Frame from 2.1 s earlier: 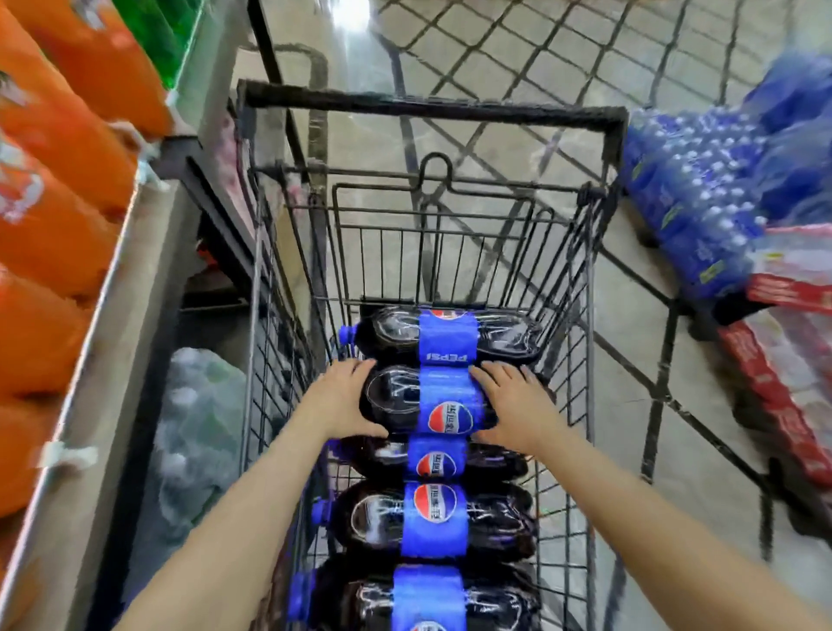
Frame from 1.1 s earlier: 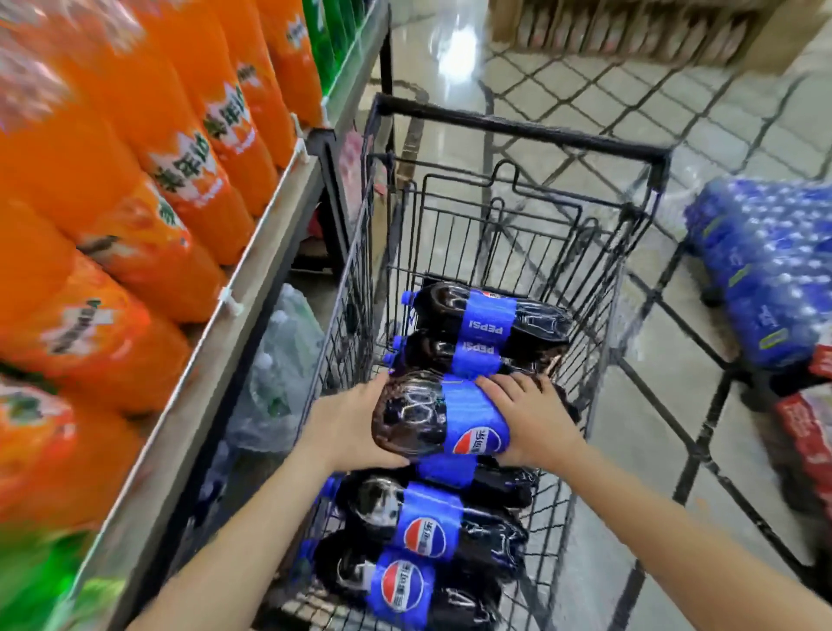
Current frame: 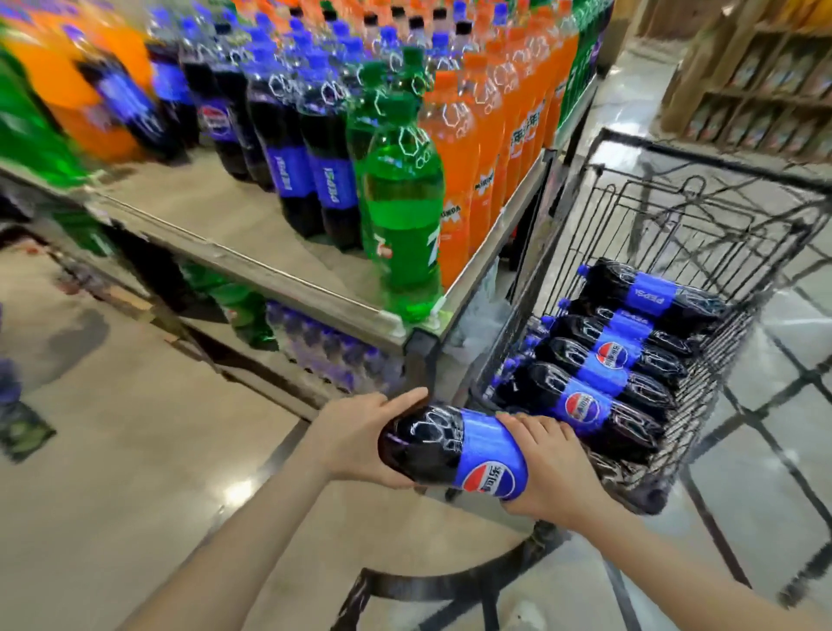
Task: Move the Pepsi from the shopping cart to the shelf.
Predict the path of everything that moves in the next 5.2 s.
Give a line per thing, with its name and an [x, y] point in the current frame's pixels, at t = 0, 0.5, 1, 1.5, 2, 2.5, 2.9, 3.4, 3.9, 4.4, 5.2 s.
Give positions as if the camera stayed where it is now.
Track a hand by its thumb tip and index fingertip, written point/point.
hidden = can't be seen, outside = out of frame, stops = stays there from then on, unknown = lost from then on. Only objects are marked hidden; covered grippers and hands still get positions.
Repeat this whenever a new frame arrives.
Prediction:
large Pepsi bottle with blue label: [481, 453] [297, 453] [221, 371] [181, 320] [134, 240] [157, 163] [187, 156] [193, 126] [201, 129] [225, 137] [250, 139]
left hand: [415, 478]/[422, 383] [228, 481]/[254, 387] [162, 392]/[192, 324] [132, 331]/[166, 280] [87, 238]/[127, 188] [110, 161]/[141, 113] [144, 153]/[170, 109] [170, 102]/[172, 43] [215, 116]/[212, 38] [235, 188]/[195, 111] [240, 186]/[236, 140]
right hand: [503, 504]/[504, 426] [324, 510]/[343, 430] [242, 415]/[268, 362] [191, 360]/[229, 321] [143, 282]/[182, 235] [166, 204]/[196, 158] [196, 194]/[227, 156] [199, 170]/[232, 145] [248, 142]/[260, 98] [259, 146]/[262, 82] [263, 164]/[265, 113]

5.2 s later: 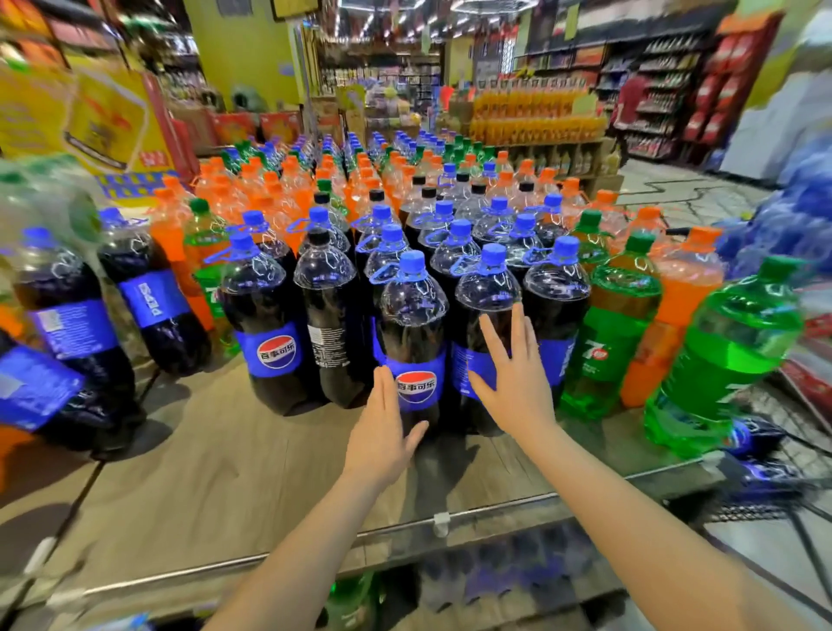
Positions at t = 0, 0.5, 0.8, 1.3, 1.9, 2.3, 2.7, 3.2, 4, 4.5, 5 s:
left hand: [425, 417]/[384, 363] [420, 543]/[405, 507] [473, 613]/[451, 553] outside/[666, 617] outside/[787, 530] outside/[808, 460] outside/[813, 436] outside [753, 328]/[723, 332] [682, 327]/[649, 320] [633, 345]/[600, 323]
right hand: [472, 374]/[485, 317] [501, 528]/[498, 480] [569, 626]/[552, 564] outside/[778, 627] outside outside outside outside [777, 314]/[753, 300] [698, 300]/[673, 288] [670, 334]/[639, 319]

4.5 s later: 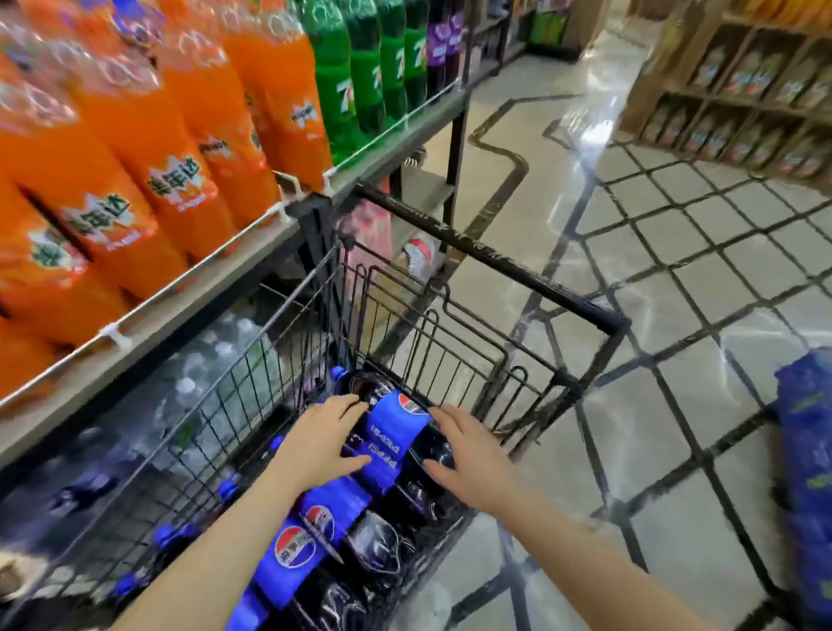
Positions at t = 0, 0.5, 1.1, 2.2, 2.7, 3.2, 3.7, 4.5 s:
large Pepsi bottle with blue label: [394, 424] [393, 429] [382, 459] [415, 609] outside outside outside outside
left hand: [362, 471]/[356, 417] [356, 432]/[380, 370] [341, 491]/[335, 423] outside/[327, 516] outside outside outside outside
right hand: [425, 458]/[433, 403] [411, 467]/[424, 409] [406, 498]/[395, 423] outside/[448, 541] outside outside outside outside

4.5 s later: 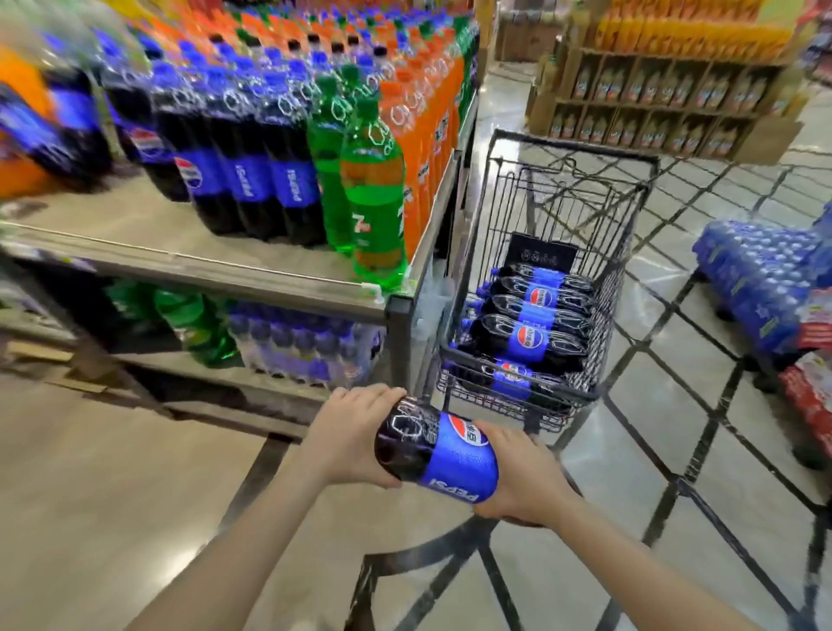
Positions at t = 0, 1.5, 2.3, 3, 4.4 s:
large Pepsi bottle with blue label: [455, 455] [23, 191] [33, 138] [21, 86] [95, 111]
left hand: [397, 491]/[396, 402] [53, 250]/[65, 198] [49, 189]/[72, 150] [60, 111]/[54, 57] [166, 187]/[140, 128]
right hand: [471, 503]/[470, 423] [123, 268]/[140, 219] [105, 211]/[130, 174] [87, 163]/[119, 130] [176, 138]/[172, 93]

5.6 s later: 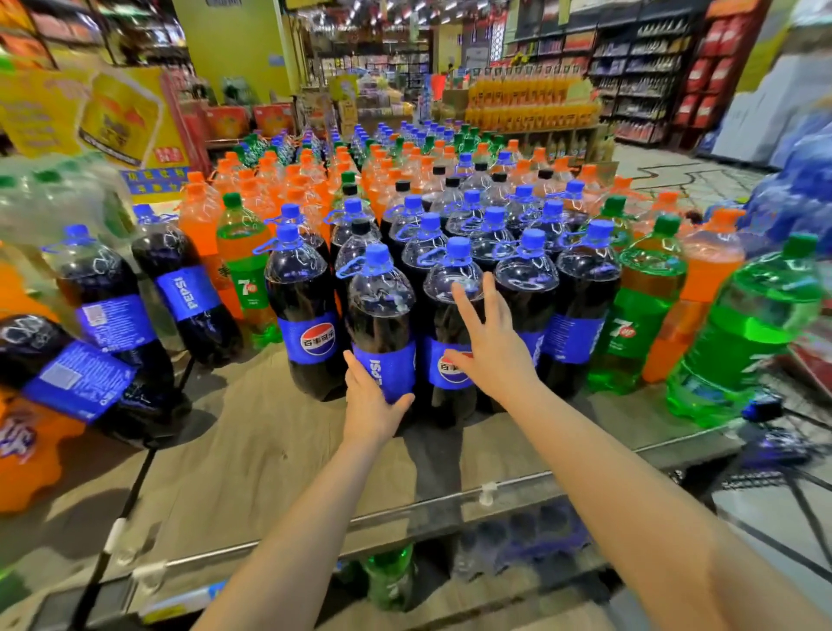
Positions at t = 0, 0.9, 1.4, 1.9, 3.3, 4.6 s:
large Pepsi bottle with blue label: hidden [732, 404] [732, 404] [732, 404] [719, 405] outside
left hand: [412, 397]/[345, 352] [744, 539]/[704, 488] outside/[823, 444] outside [714, 418]/[666, 395] outside/[810, 402]
right hand: [446, 351]/[460, 279] [819, 540]/[792, 480] outside outside [756, 419]/[719, 393] outside/[814, 395]

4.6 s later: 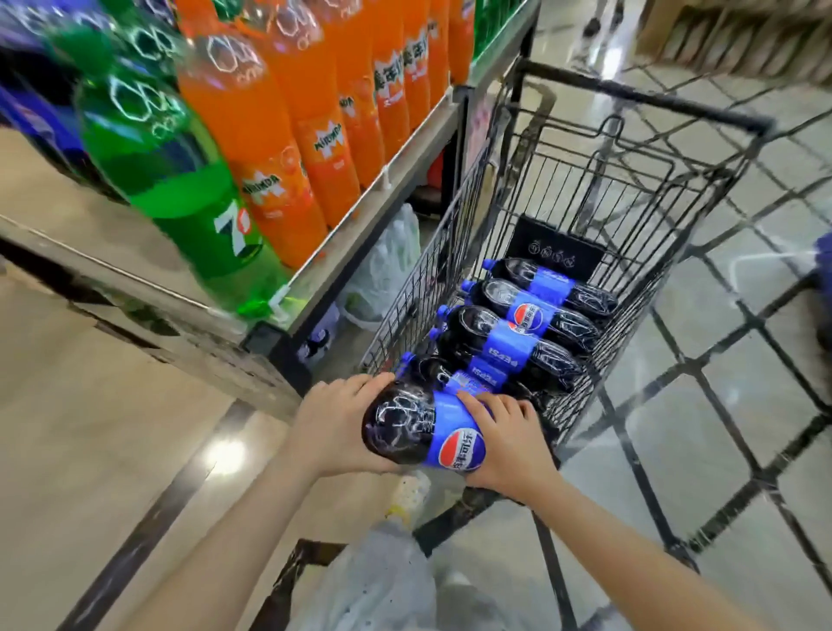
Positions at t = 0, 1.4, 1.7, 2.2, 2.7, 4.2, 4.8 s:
large Pepsi bottle with blue label: [450, 429] [62, 514] [38, 435] outside outside outside outside
left hand: [403, 469]/[389, 381] outside/[18, 464] outside outside outside outside outside
right hand: [461, 481]/[465, 400] [83, 571]/[122, 475] [61, 485]/[95, 410] outside/[17, 344] outside outside outside

